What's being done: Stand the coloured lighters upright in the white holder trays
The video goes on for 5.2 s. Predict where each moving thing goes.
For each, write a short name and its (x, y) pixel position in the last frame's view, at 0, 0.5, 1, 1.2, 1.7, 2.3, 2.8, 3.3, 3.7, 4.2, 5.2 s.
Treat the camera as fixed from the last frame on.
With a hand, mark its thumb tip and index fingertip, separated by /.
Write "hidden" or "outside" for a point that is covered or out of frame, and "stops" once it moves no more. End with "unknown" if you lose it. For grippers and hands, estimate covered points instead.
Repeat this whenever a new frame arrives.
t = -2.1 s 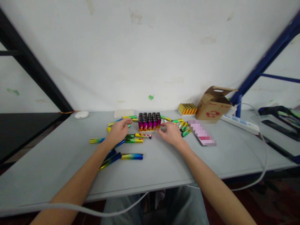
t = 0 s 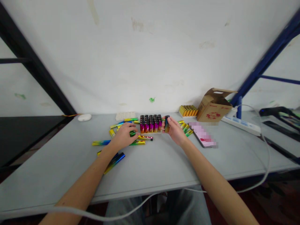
blue and gold gradient lighter: (167, 124) (166, 125) (167, 124) (166, 124) (162, 125) (167, 123) (178, 122) (176, 123) (173, 125) (169, 127) (167, 127)
left hand: (139, 133)/(138, 134) (142, 139)/(139, 139) (141, 135)/(139, 137) (139, 132)/(139, 135) (138, 131)/(138, 133) (133, 127)/(133, 129) (130, 124)/(130, 127) (133, 126)/(133, 129) stops
right hand: (167, 118)/(163, 119) (166, 119)/(160, 120) (170, 116)/(163, 124) (167, 118)/(162, 122) (161, 124)/(160, 121) (166, 120)/(163, 124) (180, 113)/(180, 125) (177, 116)/(177, 127) (172, 118)/(174, 128) (168, 122)/(169, 129) (167, 120)/(167, 131)

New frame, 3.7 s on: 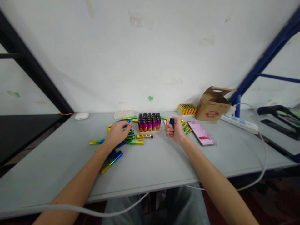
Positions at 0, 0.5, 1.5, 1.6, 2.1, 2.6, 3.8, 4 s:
blue and gold gradient lighter: (172, 123) (168, 125) (166, 126) (166, 126) (163, 127) (163, 125) (161, 124) (161, 124)
right hand: (171, 116)/(173, 126) (167, 120)/(168, 128) (165, 119)/(166, 129) (167, 117)/(165, 129) (161, 125)/(157, 124) (160, 123)/(155, 123) (160, 126)/(161, 122) (159, 126)/(162, 122)

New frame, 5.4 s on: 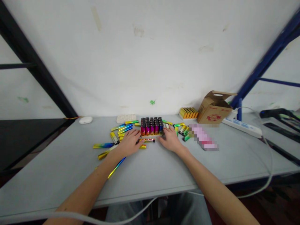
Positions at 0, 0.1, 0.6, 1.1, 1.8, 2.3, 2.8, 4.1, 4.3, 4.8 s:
blue and gold gradient lighter: (161, 128) (161, 128) (161, 128) (161, 128) (161, 129) (161, 124) (160, 117) (161, 114) stops
holder tray of magenta lighters: (152, 127) (152, 127) (152, 127) (152, 127) (152, 127) (153, 122) (153, 115) stops
left hand: (143, 140)/(143, 137) (143, 140)/(143, 137) (142, 137)/(141, 130) (137, 130)/(140, 125) (137, 133)/(136, 131) (140, 137)/(140, 131) (140, 137)/(140, 131) (136, 132)/(134, 128) (137, 127)/(135, 123) (137, 131)/(138, 129)
right hand: (158, 137)/(161, 132) (159, 137)/(161, 132) (169, 125)/(166, 118) (168, 130)/(166, 125) (156, 138)/(156, 122) (156, 132)/(160, 119) (155, 124)/(160, 116) (159, 134)/(157, 132) stops

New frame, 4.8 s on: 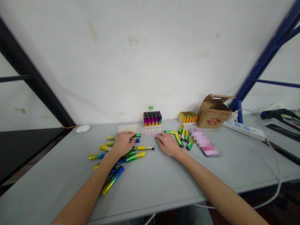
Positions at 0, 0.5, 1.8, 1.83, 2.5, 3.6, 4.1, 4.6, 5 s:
white holder tray: (128, 129) (144, 134) (153, 134) stops
gold and silver lighter: (145, 148) (145, 148) (145, 148) (145, 149) (162, 135) (166, 137) (163, 137) stops
left hand: (136, 138)/(137, 135) (149, 148)/(153, 145) (138, 141)/(139, 141) (138, 141)/(139, 141) (138, 141)/(139, 141) (139, 141)/(139, 139) (139, 141)/(139, 140) (139, 140)/(139, 139) (145, 144)/(146, 139)
right hand: (158, 140)/(156, 139) (155, 143)/(151, 138) (151, 149)/(150, 143) (150, 151)/(149, 145) (161, 129)/(159, 132) (166, 130)/(167, 138) (164, 132)/(164, 140) (166, 128)/(163, 139) (168, 129)/(159, 132)

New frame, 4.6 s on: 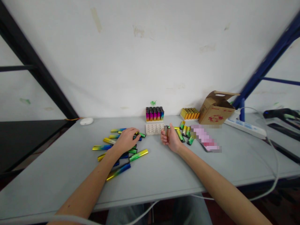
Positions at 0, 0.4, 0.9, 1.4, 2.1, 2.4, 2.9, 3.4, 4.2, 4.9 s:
white holder tray: (155, 129) (155, 129) (155, 129) (155, 129) (156, 135) (158, 136) (160, 136) (160, 136) (154, 130) (155, 131)
gold and silver lighter: (166, 131) (165, 131) (165, 131) (163, 132) (154, 128) (150, 128) (150, 125) stops
gold and silver lighter: (174, 134) (174, 134) (174, 134) (174, 134) (174, 134) (174, 134) (174, 134) (174, 134) (157, 131) (141, 128)
left hand: (140, 134)/(140, 133) (147, 138)/(148, 133) (151, 146)/(151, 134) (151, 146)/(151, 134) (150, 142)/(152, 143) (150, 142)/(151, 144) (149, 146)/(152, 142) (150, 145)/(153, 142) (153, 141)/(155, 138) (152, 134)/(149, 133)
right hand: (168, 123)/(164, 134) (170, 124)/(160, 127) (166, 130)/(161, 127) (161, 132)/(160, 129) (153, 130)/(153, 127) (148, 130)/(148, 127) (162, 126)/(162, 124) (172, 133)/(173, 129) (158, 130)/(154, 125) (157, 129)/(154, 127)

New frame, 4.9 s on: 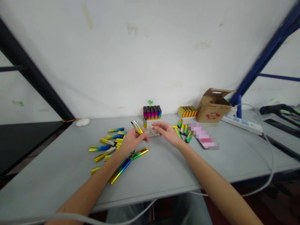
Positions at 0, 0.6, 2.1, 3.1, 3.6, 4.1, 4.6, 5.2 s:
gold and silver lighter: (137, 128) (133, 130) (134, 132) (135, 132) (142, 132) (147, 134) (156, 124) (151, 124)
left hand: (150, 133)/(146, 133) (135, 123)/(139, 129) (134, 122)/(136, 136) (136, 125)/(137, 136) (144, 129)/(143, 132) (153, 136)/(153, 134) (152, 145)/(153, 141) (152, 145)/(153, 140)
right hand: (154, 128)/(151, 126) (156, 137)/(157, 127) (157, 137)/(157, 127) (157, 137)/(157, 127) (156, 136)/(156, 127) (150, 131)/(150, 127) (159, 122)/(161, 120) (156, 121)/(152, 120)

